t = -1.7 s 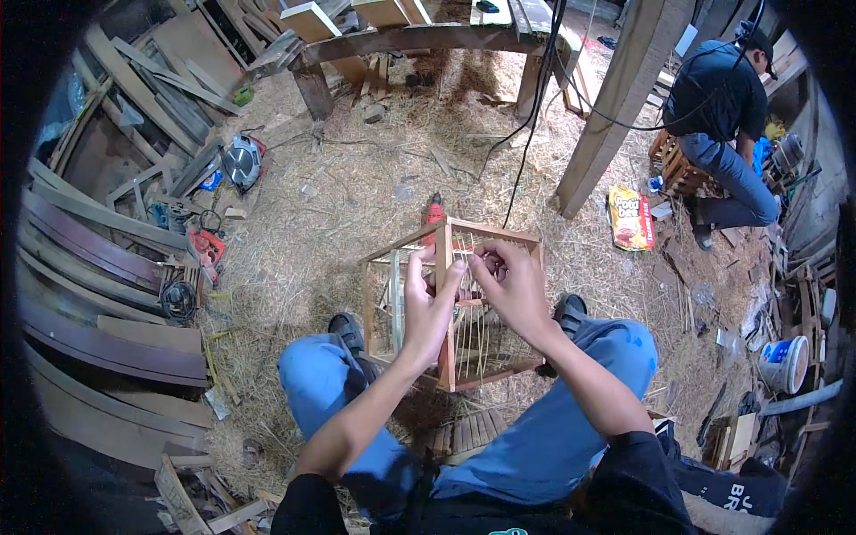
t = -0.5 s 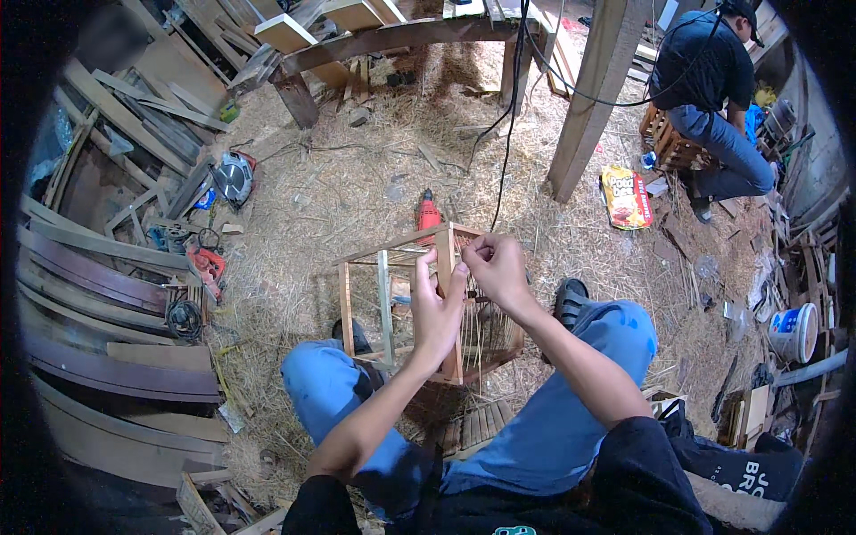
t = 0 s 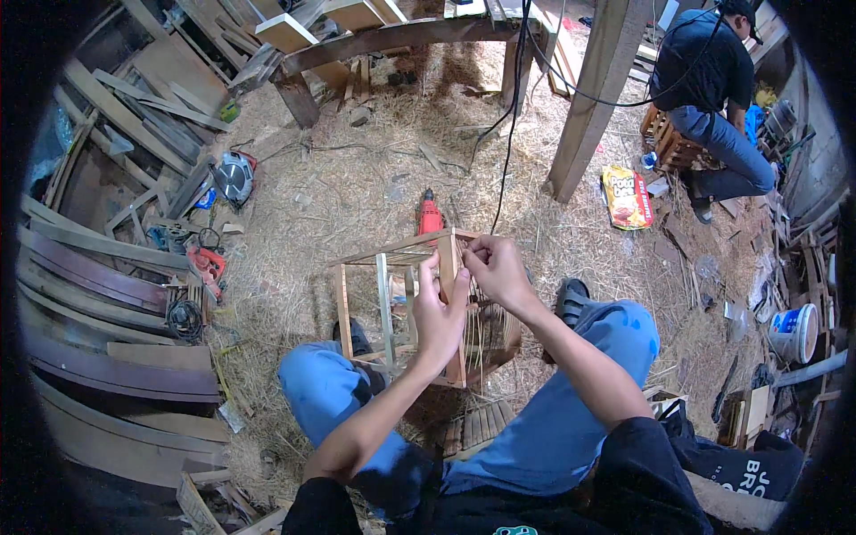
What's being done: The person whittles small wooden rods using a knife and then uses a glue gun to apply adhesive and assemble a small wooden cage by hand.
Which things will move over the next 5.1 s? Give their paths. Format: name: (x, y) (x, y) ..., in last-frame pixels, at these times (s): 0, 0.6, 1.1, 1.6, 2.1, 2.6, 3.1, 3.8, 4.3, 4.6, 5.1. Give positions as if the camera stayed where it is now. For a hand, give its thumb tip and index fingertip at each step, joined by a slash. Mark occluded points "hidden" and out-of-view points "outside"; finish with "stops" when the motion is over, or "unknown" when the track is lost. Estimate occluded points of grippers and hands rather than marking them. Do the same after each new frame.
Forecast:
small wooden cage with thin rod bars: (428, 308) (460, 303) (446, 307) (449, 315) (446, 313) (437, 317) (435, 323) (456, 301) (450, 299) (452, 303) (458, 299)
left hand: (463, 274)/(444, 256) (439, 257)/(430, 249) (449, 264)/(439, 257) (462, 276)/(448, 265) (454, 273)/(439, 264) (447, 278)/(434, 271) (449, 282)/(435, 274) (447, 261)/(437, 251) (452, 256)/(440, 247) stops
right hand: (465, 254)/(469, 257) (458, 249)/(464, 247) (466, 270)/(475, 263) (477, 282)/(480, 276) (466, 274)/(473, 278) (456, 275)/(463, 278) (456, 280)/(463, 283) (460, 254)/(468, 259) (467, 251)/(470, 240) (472, 251)/(476, 242) (471, 244)/(477, 237)

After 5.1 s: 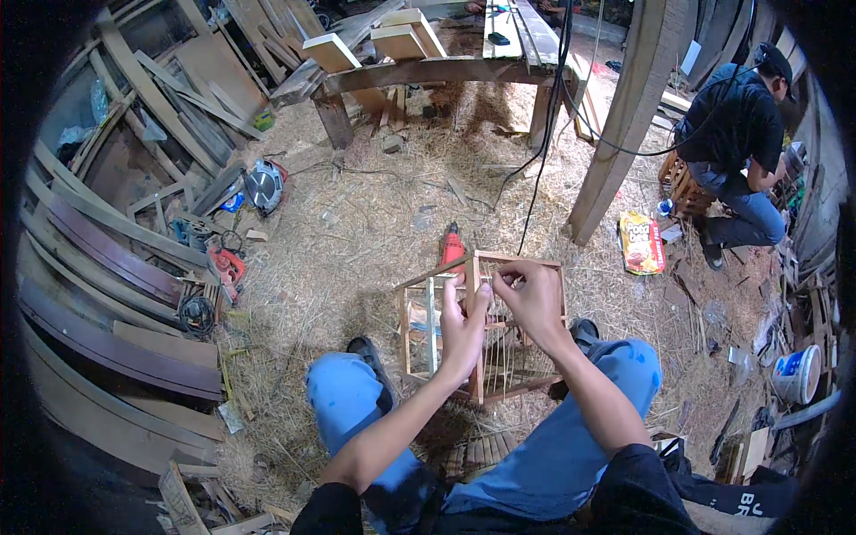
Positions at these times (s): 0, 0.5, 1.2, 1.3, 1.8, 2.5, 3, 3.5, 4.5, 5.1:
small wooden cage with thin rod bars: (480, 326) (486, 300) (507, 249) (512, 247) (511, 240) (442, 212) (435, 216) (422, 218) (435, 229) (430, 236)
left hand: (484, 287)/(471, 276) (425, 260)/(418, 252) (461, 272)/(436, 246) (470, 280)/(446, 247) (479, 296)/(446, 268) (445, 258)/(409, 255) (448, 259)/(407, 262) (458, 267)/(423, 272) (450, 259)/(424, 261) (456, 268)/(431, 267)
right hand: (497, 276)/(503, 271) (528, 265)/(555, 226) (571, 226)/(616, 203) (578, 223)/(622, 203) (587, 229)/(614, 207) (471, 307)/(476, 300) (455, 305)/(446, 319) (463, 306)/(458, 325) (457, 316)/(450, 325) (470, 315)/(467, 303)

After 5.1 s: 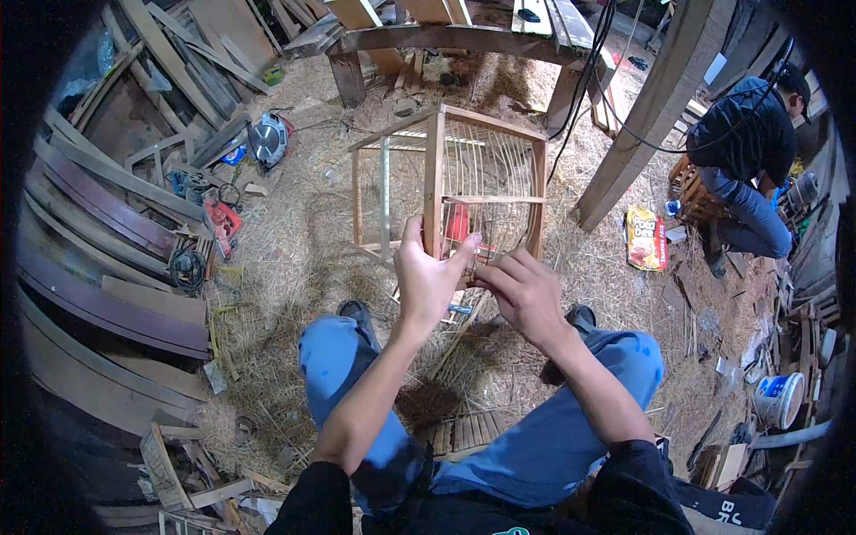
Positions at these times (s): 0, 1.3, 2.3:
small wooden cage with thin rod bars: (449, 198) (481, 222) (478, 222)
left hand: (474, 234)/(446, 231) (492, 254)/(465, 246) (489, 251)/(468, 245)
right hand: (482, 286)/(481, 273) (487, 308)/(495, 295) (471, 294)/(479, 286)

